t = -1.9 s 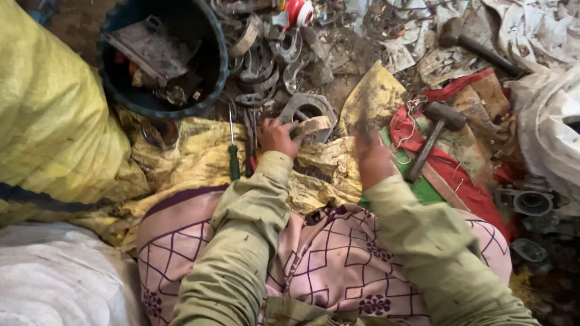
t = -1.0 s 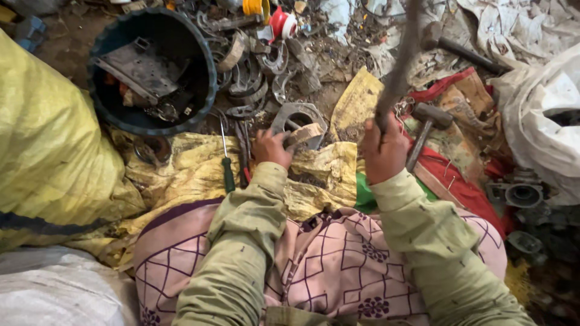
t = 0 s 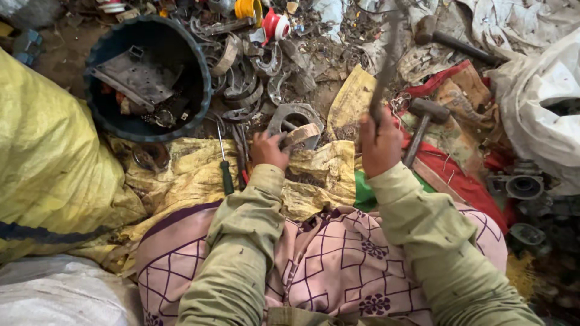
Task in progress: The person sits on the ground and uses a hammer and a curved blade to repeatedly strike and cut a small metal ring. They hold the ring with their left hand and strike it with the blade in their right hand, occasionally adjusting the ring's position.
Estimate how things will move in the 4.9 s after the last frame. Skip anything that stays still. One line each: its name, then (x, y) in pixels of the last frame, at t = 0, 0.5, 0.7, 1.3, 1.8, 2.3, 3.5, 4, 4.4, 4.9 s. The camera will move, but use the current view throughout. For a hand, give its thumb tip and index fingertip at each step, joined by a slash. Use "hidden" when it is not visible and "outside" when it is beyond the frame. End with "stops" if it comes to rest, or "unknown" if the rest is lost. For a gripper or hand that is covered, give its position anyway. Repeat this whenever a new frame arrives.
curved metal ring piece with tan lining: (299, 136) (300, 135) (299, 135) (297, 133) (295, 136) (269, 129) (262, 129) (257, 134) (261, 129) (254, 133)
curved blade with dark handle: (386, 68) (360, 82) (322, 110) (313, 106) (359, 94) (335, 136) (324, 138) stops
left hand: (289, 149)/(284, 135) (289, 148)/(283, 134) (288, 148)/(282, 133) (286, 149)/(281, 133) (283, 151)/(280, 134) (264, 128)/(252, 119) (249, 126)/(245, 121) (251, 130)/(239, 118) (282, 149)/(244, 120) (273, 146)/(253, 126)
right hand: (359, 126)/(360, 132) (358, 126)/(354, 142) (331, 144)/(338, 157) (326, 150)/(332, 167) (342, 139)/(340, 146) (325, 144)/(326, 159) (313, 159)/(322, 170) (311, 161)/(322, 174) stops

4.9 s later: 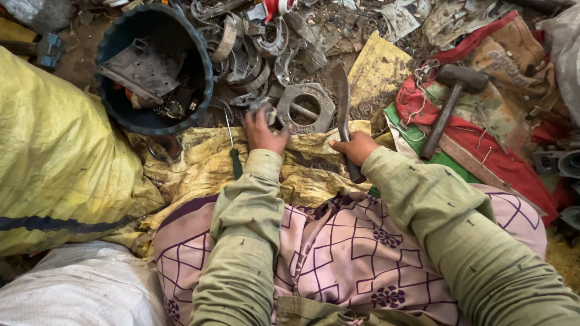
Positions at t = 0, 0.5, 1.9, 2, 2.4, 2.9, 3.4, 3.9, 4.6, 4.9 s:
curved metal ring piece with tan lining: (268, 115) (267, 112) (294, 130) (294, 130) (285, 132) (282, 144) (283, 139) (273, 149) (270, 134) (282, 134)
left hand: (289, 127)/(267, 107) (260, 110)/(256, 103) (304, 155)/(291, 142) (299, 151)/(290, 140) (273, 131)/(278, 124) (267, 148)/(270, 140) (266, 136)/(268, 130) (284, 150)/(280, 136) (279, 142)/(274, 135) (289, 148)/(279, 136)

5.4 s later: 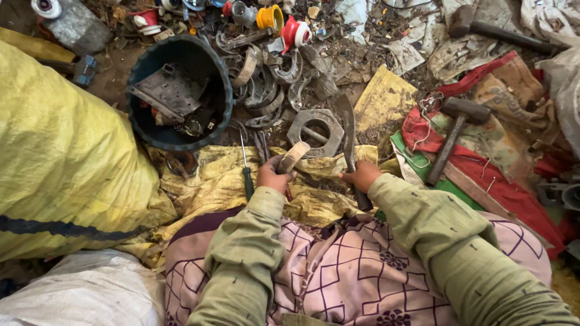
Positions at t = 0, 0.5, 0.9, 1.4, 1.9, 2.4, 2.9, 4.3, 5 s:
curved metal ring piece with tan lining: (293, 157) (293, 157) (296, 153) (306, 149) (319, 128) (333, 133) stops
curved blade with dark handle: (350, 147) (348, 142) (347, 140) (330, 89) (348, 90) (373, 118) (367, 127) (430, 58) (467, 67)
left hand: (297, 171)/(286, 155) (294, 172)/(284, 156) (293, 166)/(285, 152) (291, 158)/(291, 153) (304, 146)/(302, 129) (315, 149)/(317, 129) stops
right hand: (339, 177)/(353, 177) (337, 169)/(346, 174) (339, 159)/(337, 163) (341, 157)/(353, 153) (362, 147)/(372, 150) (373, 141)/(374, 154) (368, 154)/(377, 157) (415, 114)/(403, 130) (402, 127)/(398, 131)

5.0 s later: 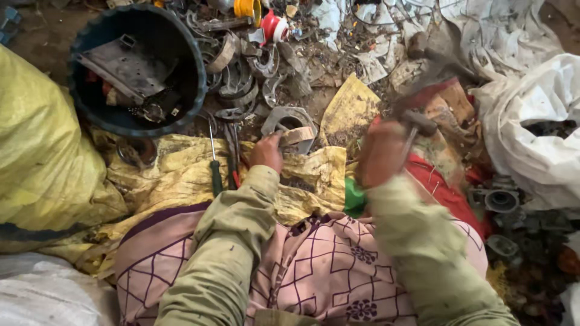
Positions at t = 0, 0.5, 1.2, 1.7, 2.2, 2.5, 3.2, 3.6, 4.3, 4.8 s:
curved metal ring piece with tan lining: (295, 136) (296, 136) (296, 135) (297, 134) (291, 133) (295, 138) (286, 135) (286, 127) (288, 137) (284, 142)
curved blade with dark handle: (419, 86) (473, 63) (371, 107) (553, 34) (392, 65) (441, 60) (308, 142) (386, 63) (346, 134) (348, 136)
left hand: (274, 146)/(280, 132) (275, 143)/(281, 130) (275, 144)/(282, 130) (277, 141)/(283, 126) (273, 145)/(278, 128) (276, 146)/(282, 129) (267, 137)/(272, 129) (269, 137)/(270, 122) (277, 146)/(271, 133) (270, 155)/(268, 137)
right hand: (363, 132)/(358, 137) (387, 131)/(373, 126) (356, 139)/(358, 149) (506, 92)/(459, 89) (381, 106)/(374, 116) (377, 112)/(367, 128) (313, 157)/(319, 167) (366, 123)/(364, 136) (337, 154)/(334, 157) (337, 157)/(343, 161)

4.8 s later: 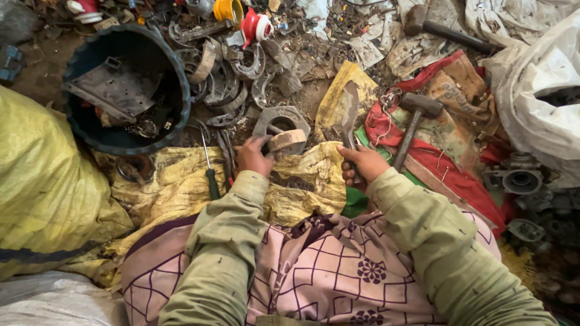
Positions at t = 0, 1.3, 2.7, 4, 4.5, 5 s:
curved metal ring piece with tan lining: (285, 139) (290, 139) (293, 134) stops
curved blade with dark handle: (349, 127) (304, 108) (312, 121) (332, 128) (385, 60) (309, 102)
left hand: (273, 154)/(269, 136) (277, 152)/(274, 134) (276, 149)/(276, 131) (275, 143)/(276, 128) (282, 144)/(281, 126) (283, 143)/(284, 126)
right hand: (340, 150)/(346, 154) (319, 177)/(330, 167) (326, 192)/(340, 178) (338, 156)/(346, 162) (363, 130)/(364, 146) (329, 153)/(337, 155)

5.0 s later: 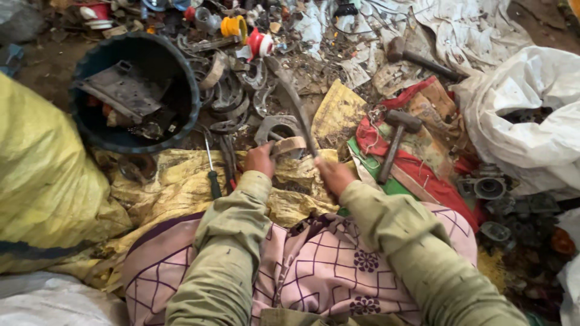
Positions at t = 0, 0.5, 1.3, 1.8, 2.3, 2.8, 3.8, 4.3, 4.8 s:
curved blade with dark handle: (300, 118) (300, 146) (294, 125) (414, 68) (403, 72) (373, 89) (297, 141) (442, 65) (447, 46)
right hand: (317, 165)/(325, 168) (317, 162)/(327, 175) (307, 158)/(316, 175) (364, 128)/(359, 133) (374, 129)/(360, 142) (364, 132)/(358, 145) (309, 166)/(321, 178) (374, 129)/(377, 130) (411, 108)/(409, 100)

